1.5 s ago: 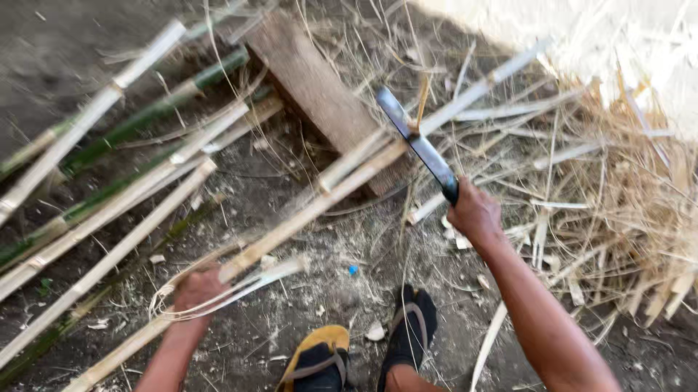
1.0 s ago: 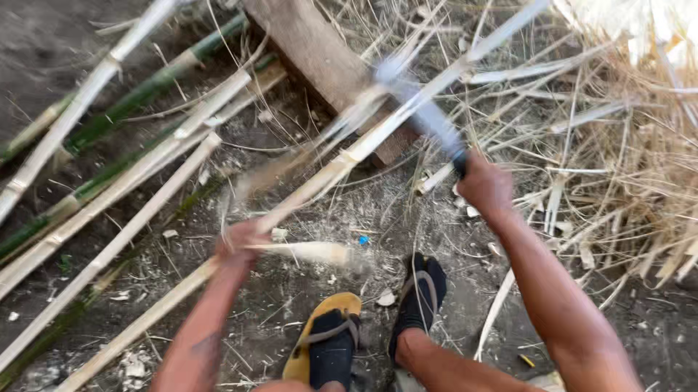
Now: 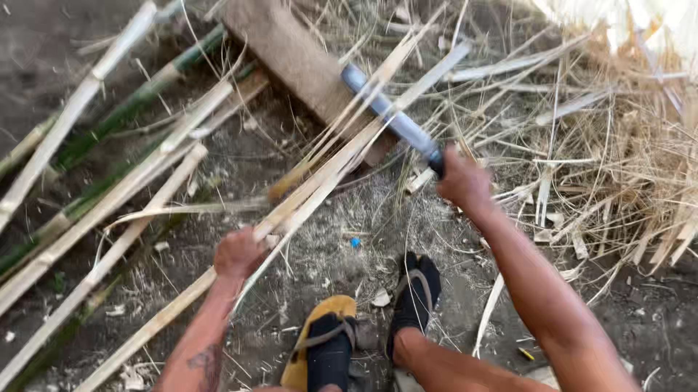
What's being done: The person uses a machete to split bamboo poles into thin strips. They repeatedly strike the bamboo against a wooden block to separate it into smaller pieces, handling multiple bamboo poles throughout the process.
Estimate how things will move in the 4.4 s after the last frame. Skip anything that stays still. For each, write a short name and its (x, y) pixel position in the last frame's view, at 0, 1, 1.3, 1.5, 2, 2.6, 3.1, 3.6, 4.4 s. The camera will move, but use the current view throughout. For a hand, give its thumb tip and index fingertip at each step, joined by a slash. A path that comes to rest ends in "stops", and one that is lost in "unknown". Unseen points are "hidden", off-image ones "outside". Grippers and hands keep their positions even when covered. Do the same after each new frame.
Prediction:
machete: (397, 121) (405, 127) (438, 109) (408, 133) (498, 141) (444, 206) (538, 205) (471, 221) (387, 189)
long split bamboo strip: (273, 222) (278, 225) (275, 219) (271, 227) (254, 235) (288, 222) (288, 222) (288, 222) (253, 226)
thin bamboo shaving: hidden hidden hidden hidden hidden (326, 152) (419, 49) (619, 101) (619, 101)
left hand: (273, 240)/(261, 236) (250, 255)/(247, 253) (247, 253)/(244, 247) (247, 255)/(237, 253) (256, 247)/(234, 227) (305, 197)/(299, 190) (413, 98)/(411, 89) (278, 226)/(273, 200) (265, 218)/(266, 211)
right hand: (437, 185)/(442, 171) (447, 194)/(449, 179) (477, 174)/(484, 174) (461, 180)/(459, 174) (486, 207)/(496, 197) (455, 238)/(456, 234) (513, 241)/(524, 238) (467, 260)/(479, 233) (364, 250)/(379, 239)

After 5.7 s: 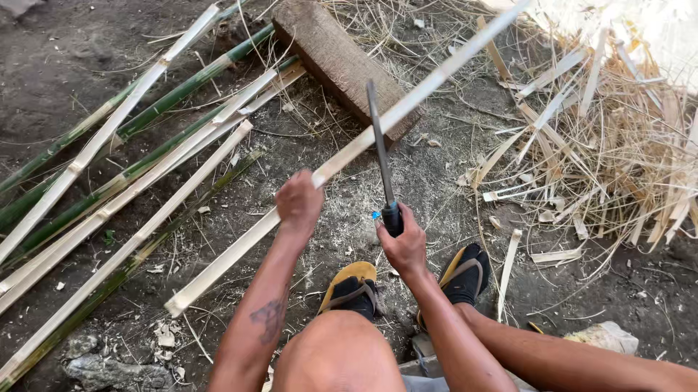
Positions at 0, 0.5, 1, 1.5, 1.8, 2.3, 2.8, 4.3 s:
machete: (383, 161) (395, 166) (333, 204) (345, 168) (348, 164) (377, 127) (338, 155) (299, 191)
long split bamboo strip: (349, 152) (362, 142) (368, 137) (362, 141) (360, 143) (358, 136) (350, 133) (353, 125)
left hand: (313, 182)/(310, 183) (304, 224)/(302, 228) (308, 220)/(304, 234) (294, 225)/(290, 236) (293, 225)/(291, 235) (285, 217)/(274, 228) (284, 212)/(274, 228) (256, 214)/(251, 222)
right hand: (378, 224)/(396, 204) (403, 223)/(422, 203) (382, 223)/(395, 217) (368, 213)/(387, 209) (366, 210)/(385, 209) (400, 169)/(420, 168) (363, 202)/(379, 201) (351, 209)/(362, 204)

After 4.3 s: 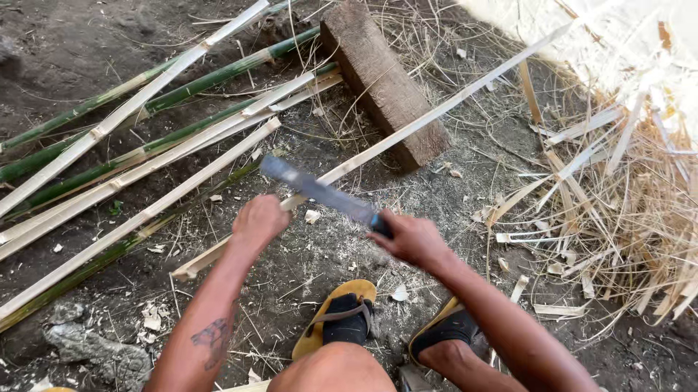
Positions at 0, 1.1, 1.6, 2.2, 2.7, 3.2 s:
machete: (329, 197) (359, 173) (378, 171) (378, 178) (382, 176) (413, 144)
long split bamboo strip: (393, 139) (385, 140) (374, 153) (389, 153) (382, 155) (365, 163)
left hand: (282, 212)/(275, 219) (289, 209)/(281, 221) (267, 237)/(257, 245) (300, 224)/(286, 238) (304, 234)/(294, 239) (254, 257)/(243, 259)
right hand: (379, 225)/(389, 221) (381, 226)/(393, 214) (396, 214)/(407, 209) (401, 225)/(414, 218) (412, 222)/(420, 218) (441, 192)/(449, 187)

